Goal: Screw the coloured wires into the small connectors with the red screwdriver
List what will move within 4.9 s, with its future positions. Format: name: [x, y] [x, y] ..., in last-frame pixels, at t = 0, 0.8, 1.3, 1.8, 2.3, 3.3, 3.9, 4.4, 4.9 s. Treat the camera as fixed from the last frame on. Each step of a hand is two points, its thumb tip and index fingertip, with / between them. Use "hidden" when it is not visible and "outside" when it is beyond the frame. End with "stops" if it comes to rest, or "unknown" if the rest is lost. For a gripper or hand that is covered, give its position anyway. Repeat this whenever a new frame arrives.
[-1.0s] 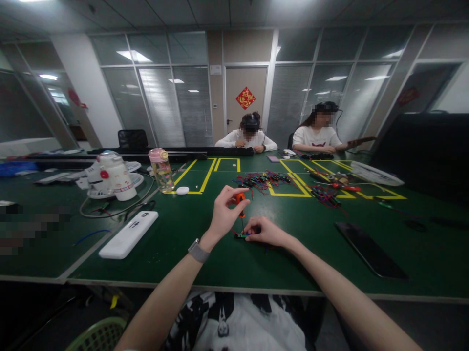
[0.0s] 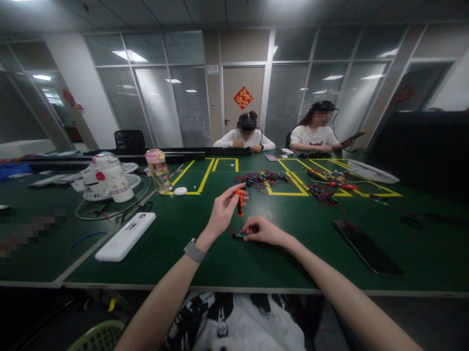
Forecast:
left hand: [240, 194]/[245, 185] [249, 204]/[251, 190] [246, 198]/[252, 187] [243, 197]/[251, 188] [244, 197]/[250, 189] [247, 199]/[252, 189] [248, 200]/[251, 189] [243, 197]/[248, 192] [242, 196]/[246, 194]

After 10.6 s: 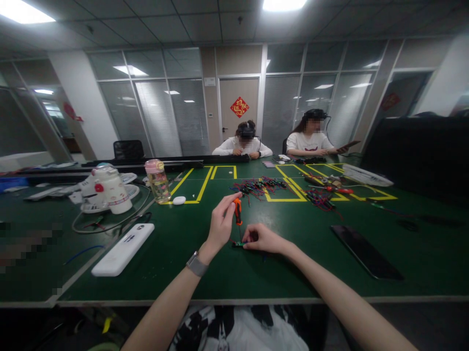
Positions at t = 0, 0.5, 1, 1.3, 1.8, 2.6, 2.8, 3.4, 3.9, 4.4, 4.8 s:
left hand: [235, 204]/[242, 194] [240, 206]/[243, 197] [242, 207]/[243, 198] [236, 205]/[244, 197] [244, 208]/[244, 203] [245, 209]/[245, 205] [239, 205]/[246, 196] [241, 204]/[246, 196] [249, 209]/[249, 202] [244, 205]/[248, 200] [247, 208]/[249, 200]

